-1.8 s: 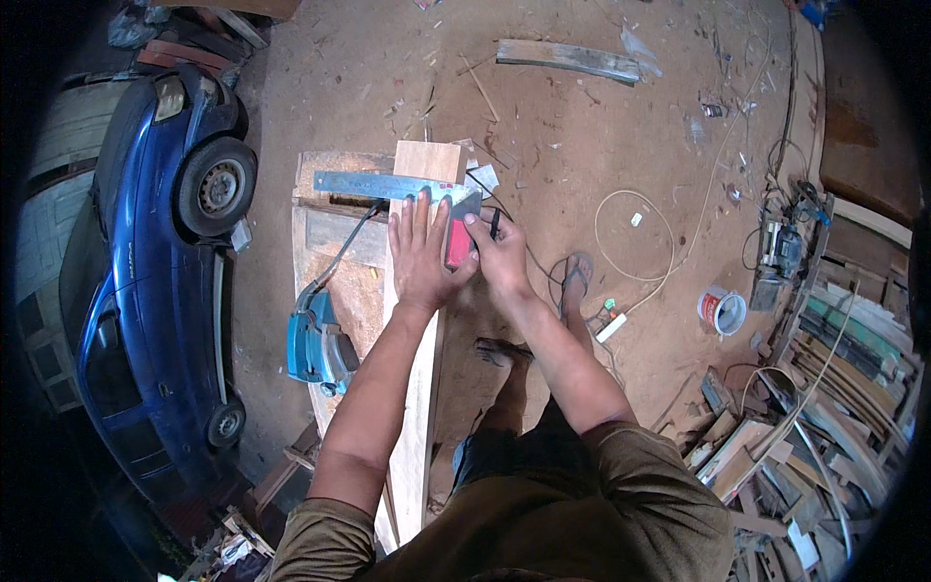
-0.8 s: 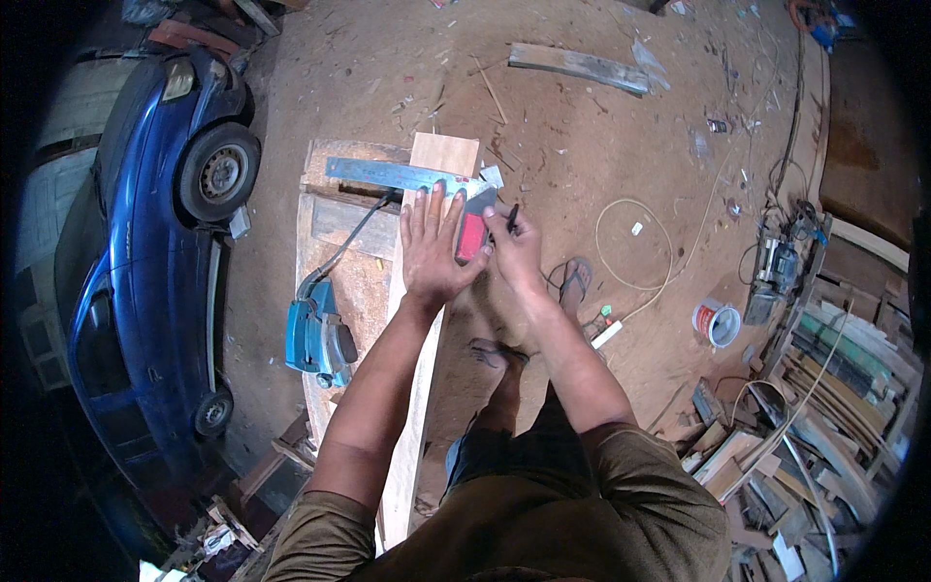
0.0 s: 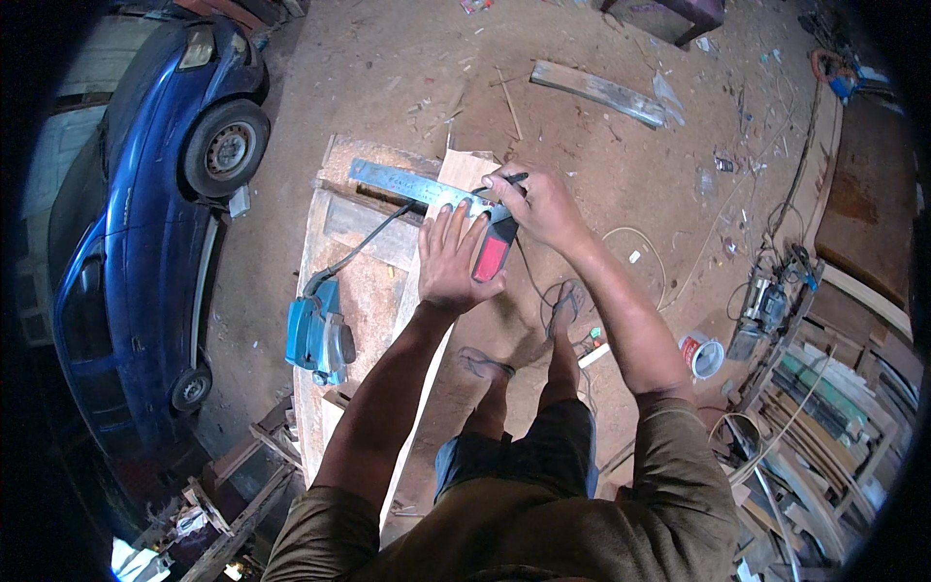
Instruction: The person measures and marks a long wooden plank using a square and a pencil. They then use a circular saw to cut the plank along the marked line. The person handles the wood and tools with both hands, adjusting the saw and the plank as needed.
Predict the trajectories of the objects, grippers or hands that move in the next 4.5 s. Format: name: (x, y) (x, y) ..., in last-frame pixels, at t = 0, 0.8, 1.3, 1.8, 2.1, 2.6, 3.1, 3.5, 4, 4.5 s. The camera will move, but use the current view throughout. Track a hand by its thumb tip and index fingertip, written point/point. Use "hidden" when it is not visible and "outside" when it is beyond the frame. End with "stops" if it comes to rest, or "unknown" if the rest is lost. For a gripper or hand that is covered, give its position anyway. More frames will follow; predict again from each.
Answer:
metal try square with red handle: (452, 198) (458, 191) (467, 180) (465, 180) (464, 180) (459, 178) (451, 173) (455, 173) (455, 177) (526, 185)
black pencil: (502, 182) (521, 251) (526, 238) (526, 239) (525, 240) (573, 213) (470, 148) (520, 157) (445, 102) (591, 228)
left hand: (501, 275)/(482, 217) (502, 266)/(484, 209) (505, 252)/(488, 193) (502, 253)/(489, 196) (503, 255)/(486, 195) (507, 258)/(487, 198) (513, 258)/(487, 199) (516, 259)/(495, 197) (512, 259)/(491, 198) (495, 240)/(465, 189)
right hand: (494, 181)/(502, 185) (501, 240)/(493, 250) (506, 225)/(495, 234) (506, 228)/(496, 236) (504, 230)/(493, 235) (577, 187)/(561, 192) (466, 153)/(464, 151) (509, 161)/(519, 160) (436, 110)/(446, 112) (567, 224)/(564, 217)

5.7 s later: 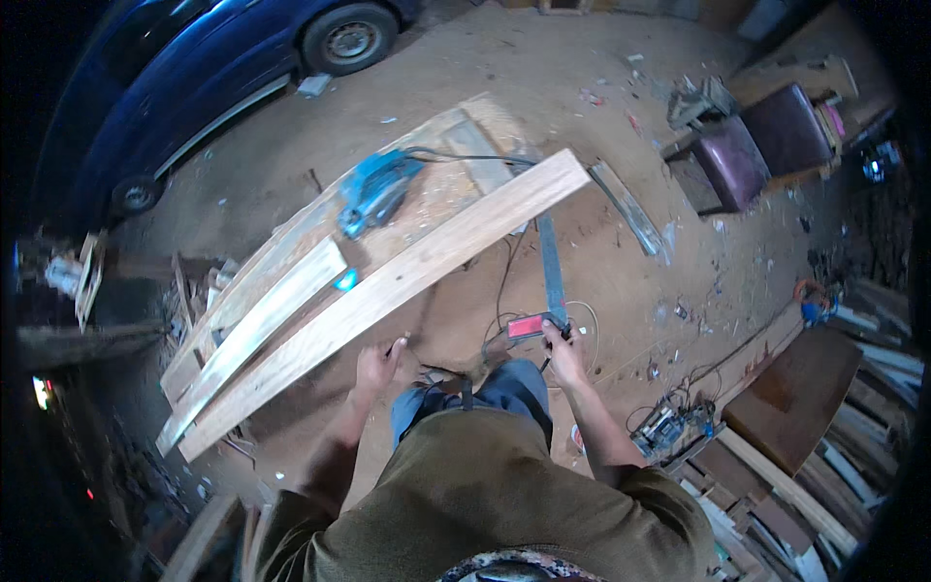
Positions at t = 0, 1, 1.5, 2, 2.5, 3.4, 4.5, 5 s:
metal try square with red handle: (554, 288) (198, 424) (192, 446) (190, 458) (195, 446) stops
black pencil: (548, 359) (187, 389) (156, 434) (170, 451) (182, 441) (186, 441) (187, 450) (194, 465)
left hand: (403, 342)/(397, 351) (215, 467)/(230, 474) (181, 470)/(184, 466) (195, 466)/(198, 463) (202, 452)/(206, 449) stops
right hand: (545, 325)/(548, 326) (184, 398)/(195, 400) (149, 432)/(146, 423) (168, 450)/(174, 449) (182, 439)/(187, 439) (184, 439)/(189, 438) (185, 451)/(186, 447) (194, 466)/(195, 464)

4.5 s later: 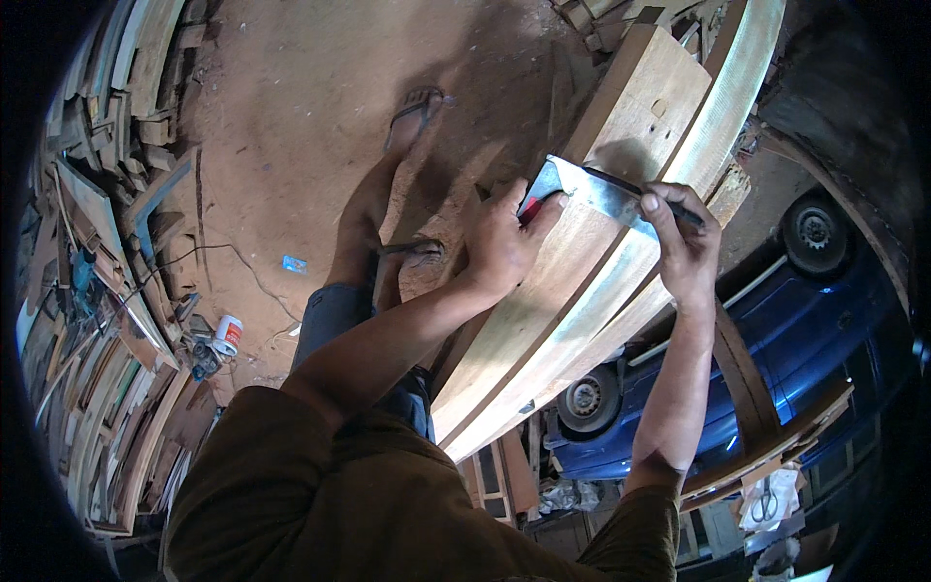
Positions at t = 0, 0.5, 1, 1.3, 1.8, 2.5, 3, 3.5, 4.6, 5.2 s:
metal try square with red handle: (594, 191) (576, 183) (597, 187) (596, 183) (596, 182) (599, 184) (592, 193) (559, 328) (565, 439) (730, 497)
black pencil: (640, 192) (605, 150) (700, 191) (688, 197) (659, 177) (680, 198) (663, 198) (581, 379) (527, 479) (686, 517)
left hand: (563, 202)/(545, 197) (563, 202)/(538, 202) (563, 197)/(543, 201) (565, 192)/(544, 198) (565, 192)/(548, 197) (569, 194)/(548, 193) (557, 212)/(537, 215) (532, 320)/(514, 310) (605, 463)/(597, 431) (376, 342)/(357, 314)
right hand: (652, 197)/(645, 196) (595, 160)/(601, 148) (720, 193)/(708, 184) (712, 203)/(699, 194) (683, 180)/(672, 173) (682, 198)/(678, 194) (689, 207)/(673, 201) (548, 387)/(580, 364) (515, 492)/(524, 466) (685, 515)/(692, 510)

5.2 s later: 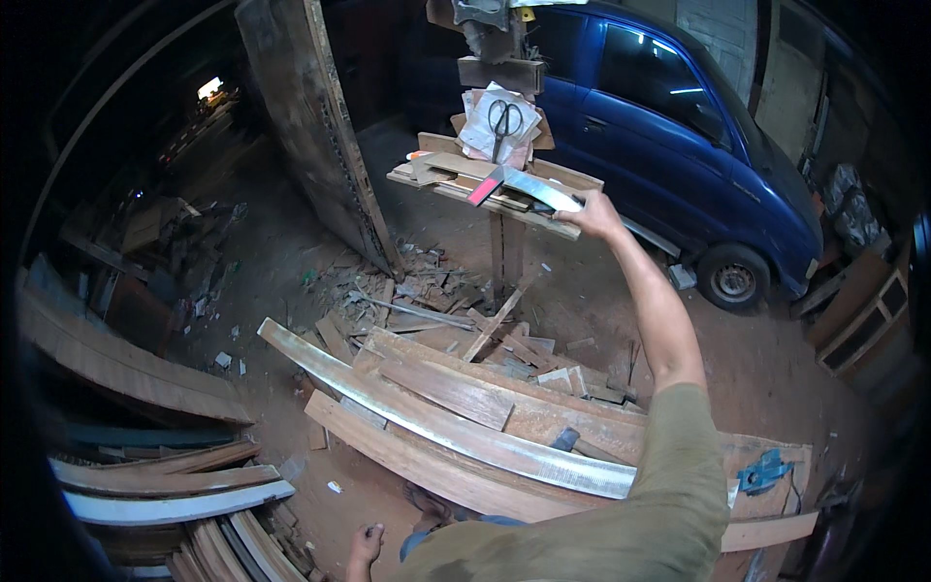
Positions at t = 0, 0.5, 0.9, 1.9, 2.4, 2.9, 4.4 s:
black pencil: (579, 201) (594, 195) (670, 427) hidden hidden hidden hidden
long wooden plank: (458, 476) (458, 476) (458, 476) (458, 476) (458, 476) (558, 517) (615, 516)
left hand: (381, 524)/(381, 529) (393, 562)/(402, 572) (376, 530)/(384, 540) (395, 515)/(401, 522) (403, 500)/(408, 509) (414, 495)/(416, 501) (495, 469)/(501, 486)
right hand: (561, 219)/(572, 201) (580, 197)/(573, 193) (690, 441)/(716, 361) unknown

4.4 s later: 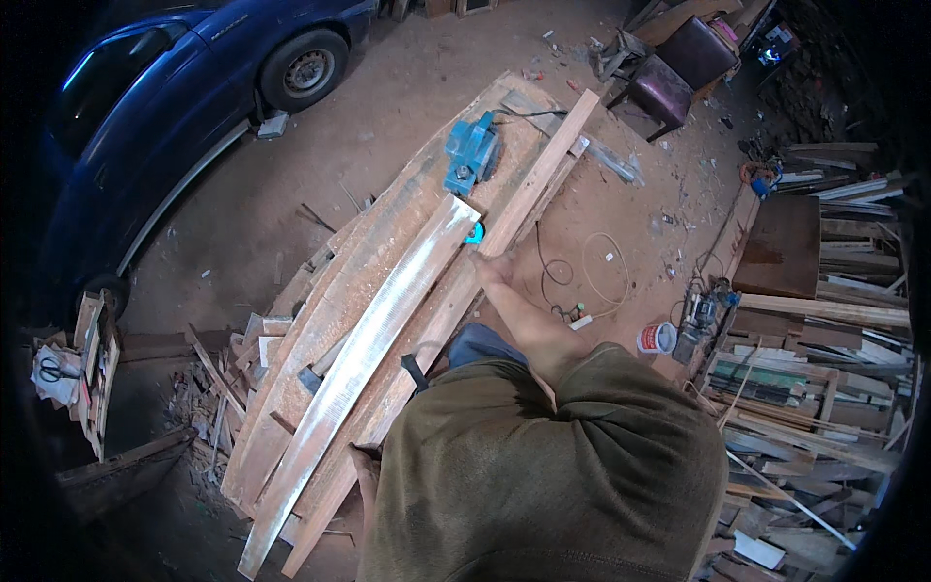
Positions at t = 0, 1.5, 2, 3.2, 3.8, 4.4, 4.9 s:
long wooden plank: (433, 332) (435, 347) (435, 345) (432, 341) (432, 342) (434, 341) (429, 355)
right hand: (470, 253)/(507, 256) (471, 257)/(503, 247) (476, 257)/(507, 250) (472, 257)/(505, 248) (470, 257)/(501, 250) (474, 257)/(504, 248) (476, 253)/(501, 236)

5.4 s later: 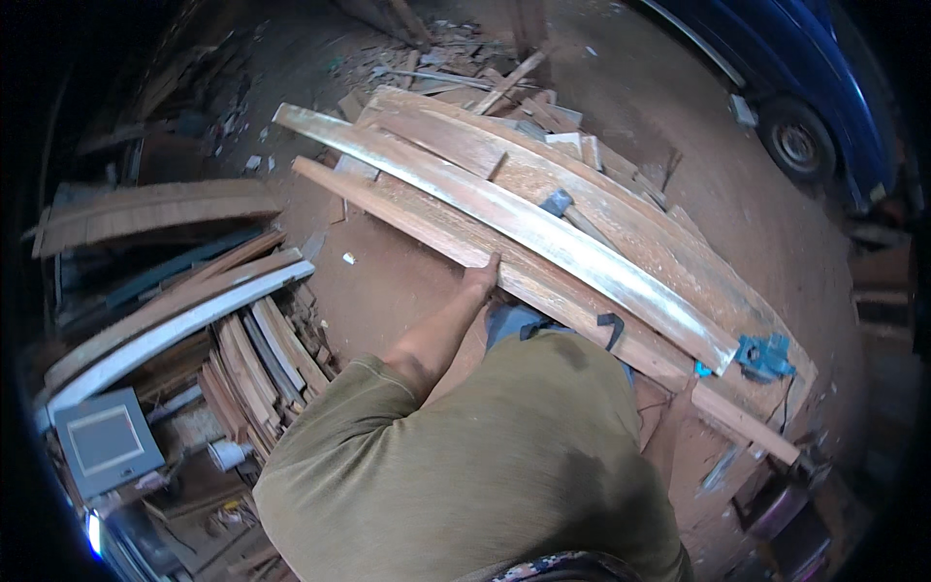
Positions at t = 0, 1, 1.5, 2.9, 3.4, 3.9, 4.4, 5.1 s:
long wooden plank: (560, 307) (534, 300) (526, 303) (464, 261) (436, 240) (421, 229) (424, 222) (412, 206)
left hand: (500, 254)/(489, 276) (497, 276)/(482, 278) (486, 272)/(484, 285) (447, 260)/(465, 262) (379, 208)/(409, 207) (373, 208)/(401, 203) (385, 208)/(412, 206) (388, 198)/(416, 199)
right hand: (700, 372)/(690, 385) (638, 331)/(646, 332) (640, 394)/(659, 349) (511, 312)/(524, 281) (558, 330)/(568, 309) (531, 292)/(543, 298) (556, 297)/(558, 279) (545, 279)/(542, 211)

